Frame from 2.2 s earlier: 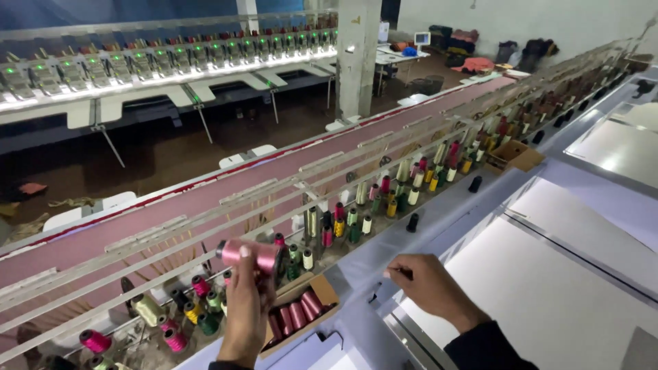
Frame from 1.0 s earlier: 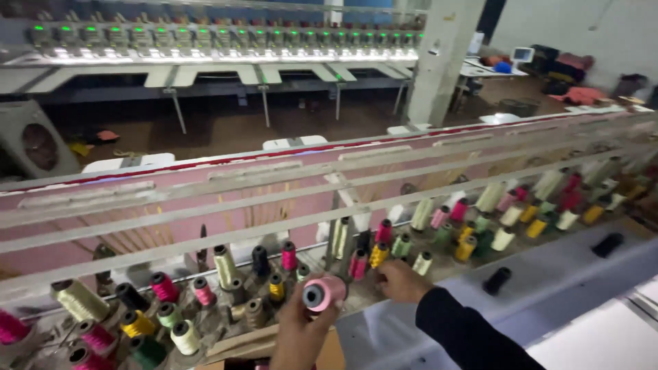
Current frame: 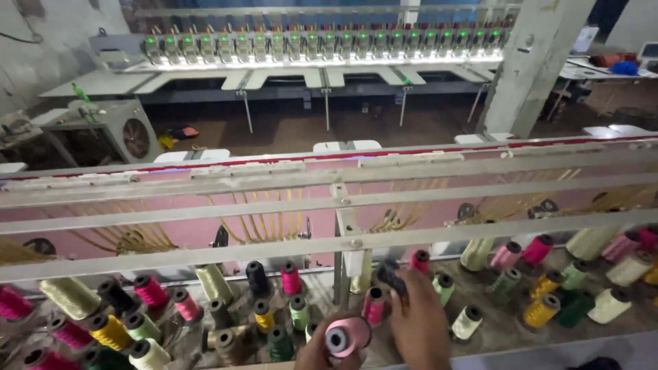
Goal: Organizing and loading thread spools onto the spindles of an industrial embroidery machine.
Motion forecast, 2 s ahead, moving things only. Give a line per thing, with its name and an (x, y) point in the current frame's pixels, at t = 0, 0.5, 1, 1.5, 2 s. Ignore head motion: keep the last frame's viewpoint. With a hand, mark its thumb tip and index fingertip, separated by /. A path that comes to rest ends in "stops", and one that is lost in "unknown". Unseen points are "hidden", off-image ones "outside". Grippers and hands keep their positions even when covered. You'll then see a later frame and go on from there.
light pink thread spool: (347, 335) (379, 279) (384, 275) (390, 270) (390, 270)
black thread cone: (392, 279) (487, 322) (485, 356) outside outside
left hand: (359, 350)/(347, 320) (394, 284)/(386, 274) (395, 260)/(397, 264) (381, 305)/(386, 319) (350, 282)/(366, 299)
right hand: (394, 291)/(397, 272) (454, 319)/(469, 292) (442, 321)/(446, 308) unknown

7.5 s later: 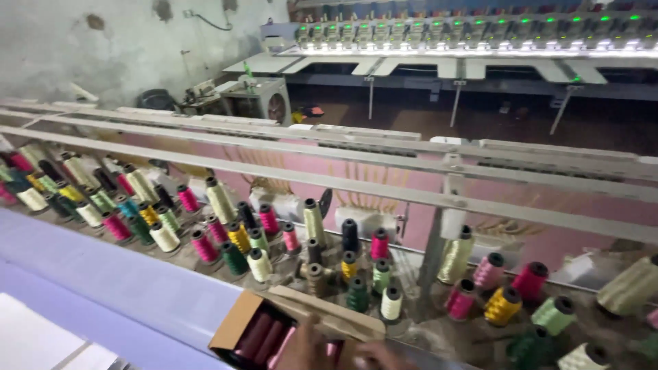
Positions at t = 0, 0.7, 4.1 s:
light pink thread spool: hidden (318, 330) (347, 236)
black thread cone: (350, 236) (350, 236) (358, 284)
left hand: (335, 348)/(316, 351) (324, 340)/(300, 294) (310, 247)/(307, 266)
right hand: (344, 356)/(341, 344) (324, 305)/(336, 311) (371, 274)/(346, 279)

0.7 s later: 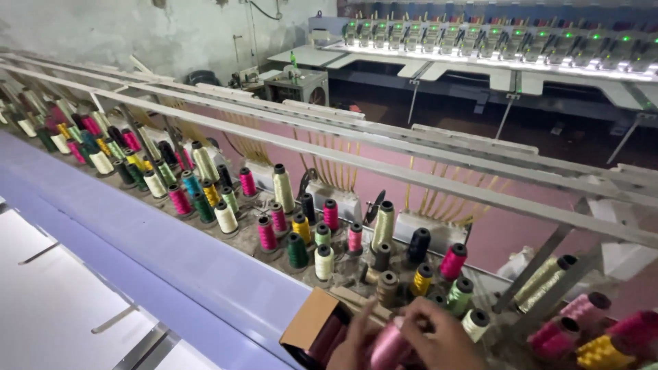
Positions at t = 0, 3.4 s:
light pink thread spool: (389, 344) (416, 247)
black thread cone: (418, 246) (411, 298)
left hand: (403, 359)/(370, 302) (374, 253)/(369, 272)
right hand: (398, 319)/(410, 328) (427, 290)/(398, 290)

